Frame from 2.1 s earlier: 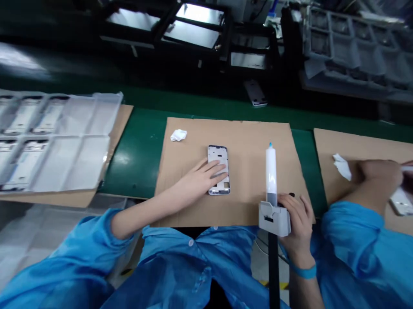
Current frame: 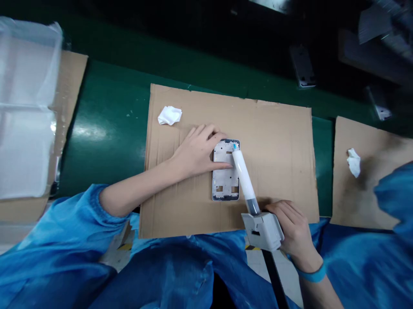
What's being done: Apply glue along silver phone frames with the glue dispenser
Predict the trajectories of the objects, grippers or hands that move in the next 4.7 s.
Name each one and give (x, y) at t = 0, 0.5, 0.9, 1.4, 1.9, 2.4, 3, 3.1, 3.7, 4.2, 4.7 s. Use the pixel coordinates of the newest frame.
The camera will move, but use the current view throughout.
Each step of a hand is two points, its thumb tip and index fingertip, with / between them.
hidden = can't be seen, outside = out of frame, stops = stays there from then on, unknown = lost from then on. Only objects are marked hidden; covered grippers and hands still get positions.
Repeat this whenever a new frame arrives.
right hand: (267, 219)/(264, 214) (259, 219)/(260, 215) (258, 220)/(258, 216) (250, 221)/(256, 216) (250, 224)/(256, 217) (249, 227)/(255, 218) (249, 225)/(256, 219) (251, 224)/(256, 218) stops

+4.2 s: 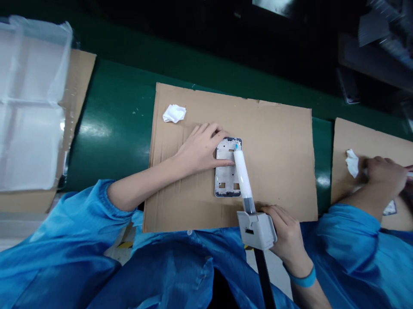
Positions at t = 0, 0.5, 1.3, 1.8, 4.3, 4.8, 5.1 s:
silver phone frame: (228, 167) (228, 168) (228, 168) (229, 167) hidden (274, 63) (274, 63)
silver phone frame: hidden hidden hidden hidden outside (107, 109) (224, 166)
left hand: (232, 163)/(228, 138) (233, 163)/(229, 138) (232, 163)/(228, 139) (232, 162)/(229, 138) outside (86, 127)/(110, 124) (211, 178)/(229, 176)

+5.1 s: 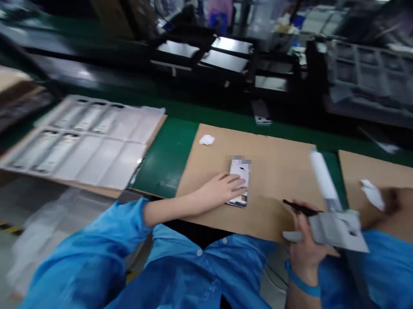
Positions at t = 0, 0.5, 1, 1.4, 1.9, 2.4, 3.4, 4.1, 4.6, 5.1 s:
left hand: (228, 192)/(243, 192) (242, 174)/(239, 161) stops

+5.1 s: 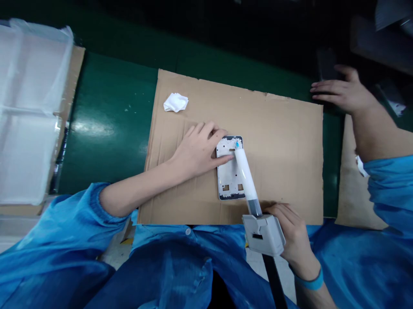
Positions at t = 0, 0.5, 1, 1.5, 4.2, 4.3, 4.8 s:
glue dispenser gun: (261, 227) (261, 228) (261, 227) (264, 227) (253, 183) (255, 183) (272, 199)
silver phone frame: (230, 167) (230, 167) (230, 167) (230, 167) (266, 50) stops
silver phone frame: hidden hidden hidden hidden outside hidden (210, 170)
left hand: (230, 155)/(225, 137) (230, 156)/(225, 138) (230, 156)/(225, 138) (229, 155)/(225, 138) outside unknown
right hand: (263, 221)/(261, 218) (262, 219)/(262, 219) (261, 220)/(262, 217) (262, 218)/(265, 215) (262, 190)/(261, 177) (264, 188)/(261, 176) (270, 203)/(276, 191)

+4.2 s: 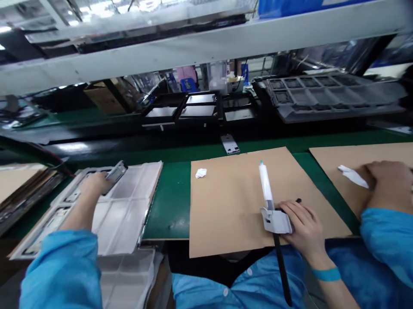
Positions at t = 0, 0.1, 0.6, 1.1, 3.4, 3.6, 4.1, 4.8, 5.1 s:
glue dispenser gun: (274, 215) (275, 215) (292, 224) (285, 260) (303, 266) (296, 262) stops
silver phone frame: (114, 177) (114, 167) (234, 210) (242, 209) stops
left hand: (125, 178)/(111, 185) (120, 171)/(114, 182) (221, 195)/(236, 192) (242, 199)/(235, 189) stops
right hand: (285, 221)/(277, 208) (285, 219)/(277, 207) (294, 231)/(289, 214) (289, 264)/(279, 244) (300, 253)/(308, 258) (291, 257)/(291, 253) stops

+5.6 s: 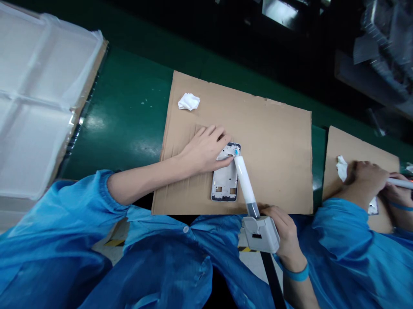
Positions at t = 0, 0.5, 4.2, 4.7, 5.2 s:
glue dispenser gun: (259, 227) (259, 227) hidden hidden (280, 227)
silver phone frame: (226, 173) (226, 173) (253, 73) stops
silver phone frame: hidden hidden outside (158, 118) (232, 173)
left hand: (230, 156)/(226, 143) (230, 156)/(226, 144) outside (130, 136)/(159, 134) (220, 191)/(239, 175)

